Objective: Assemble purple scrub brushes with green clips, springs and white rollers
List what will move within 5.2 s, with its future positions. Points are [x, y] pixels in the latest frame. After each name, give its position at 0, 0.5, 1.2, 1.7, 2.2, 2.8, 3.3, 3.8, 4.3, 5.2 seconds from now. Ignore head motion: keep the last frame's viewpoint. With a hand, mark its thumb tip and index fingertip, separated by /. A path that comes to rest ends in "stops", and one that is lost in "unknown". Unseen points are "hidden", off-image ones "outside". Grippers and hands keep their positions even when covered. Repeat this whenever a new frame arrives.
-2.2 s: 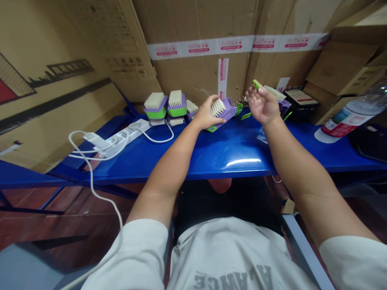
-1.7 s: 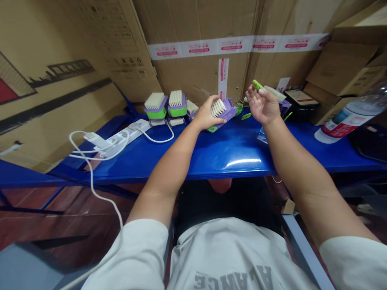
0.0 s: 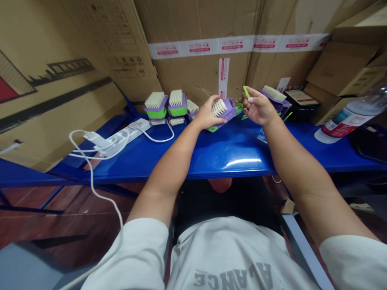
small green clip: [246, 92] [245, 94] [243, 95] [242, 96] [241, 97] [240, 99] [238, 100] stops
right hand: [244, 100]/[246, 89] [243, 101]/[244, 90] [240, 102]/[241, 92] [239, 104]/[239, 93] [240, 107]/[238, 94] [238, 108]/[237, 95] [238, 110]/[236, 97] [237, 111]/[235, 98] stops

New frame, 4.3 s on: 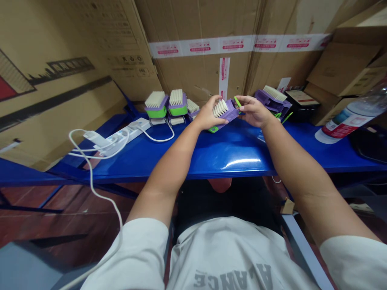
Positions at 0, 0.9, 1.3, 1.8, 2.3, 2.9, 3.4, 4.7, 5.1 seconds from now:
right hand: [238, 111]/[235, 99] [238, 112]/[235, 99] [238, 112]/[235, 99] [238, 112]/[235, 99] [237, 112]/[234, 100] [237, 111]/[234, 100] [242, 98]/[242, 94] [241, 115]/[241, 110] [244, 123]/[251, 112]

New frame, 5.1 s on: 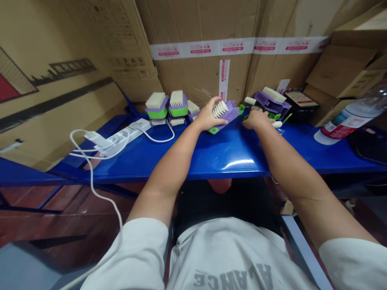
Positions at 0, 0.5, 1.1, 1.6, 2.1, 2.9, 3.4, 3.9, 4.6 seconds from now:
white roller: [276, 124] [276, 124] [276, 121] hidden hidden hidden [243, 104] [243, 100] [251, 96]
right hand: [243, 124]/[250, 113] [245, 124]/[252, 113] [245, 123]/[254, 113] [247, 123]/[256, 117] [251, 121]/[251, 116] [245, 110]/[241, 106] [243, 107]/[244, 102] [242, 104]/[243, 100] [252, 87]/[251, 91]

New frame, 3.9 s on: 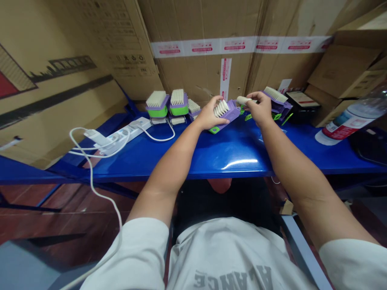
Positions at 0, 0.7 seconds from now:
white roller: [244, 100] [253, 95]
right hand: [243, 104]/[245, 99] [254, 87]/[253, 91]

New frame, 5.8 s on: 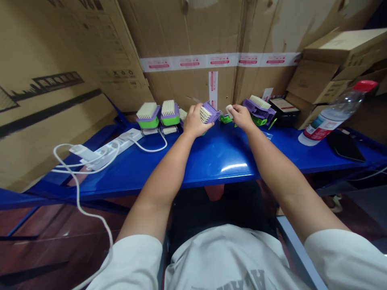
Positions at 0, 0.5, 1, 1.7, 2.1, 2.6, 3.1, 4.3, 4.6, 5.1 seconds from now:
purple scrub brush with white bristles: [207, 114] [208, 116] [210, 116] [212, 117] stops
white roller: hidden [228, 105] [225, 107] [222, 110] [223, 110] [226, 108] [225, 109] [224, 111] stops
left hand: [210, 125]/[204, 105] [210, 127]/[206, 107] [211, 127]/[208, 107] [212, 129]/[211, 108] stops

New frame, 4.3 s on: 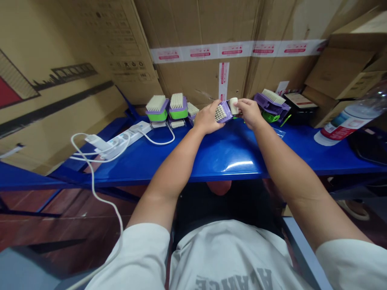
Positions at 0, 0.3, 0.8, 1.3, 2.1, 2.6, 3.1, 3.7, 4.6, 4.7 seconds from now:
purple scrub brush with white bristles: [222, 112] [221, 112] [221, 114] [223, 116] [224, 114] [227, 115] [224, 112] [228, 113] stops
left hand: [221, 124]/[221, 102] [220, 124]/[221, 102] [219, 125]/[220, 104] [219, 126]/[222, 106] [219, 124]/[223, 104] [222, 125]/[227, 105] [223, 125]/[223, 102] [227, 125]/[228, 104] [230, 126]/[230, 105] [230, 126]/[231, 105]
right hand: [232, 104]/[234, 106] [229, 103]/[230, 101] [224, 113]/[228, 103] [229, 116]/[229, 106] [229, 98]/[227, 109] [234, 95]/[230, 108] unknown

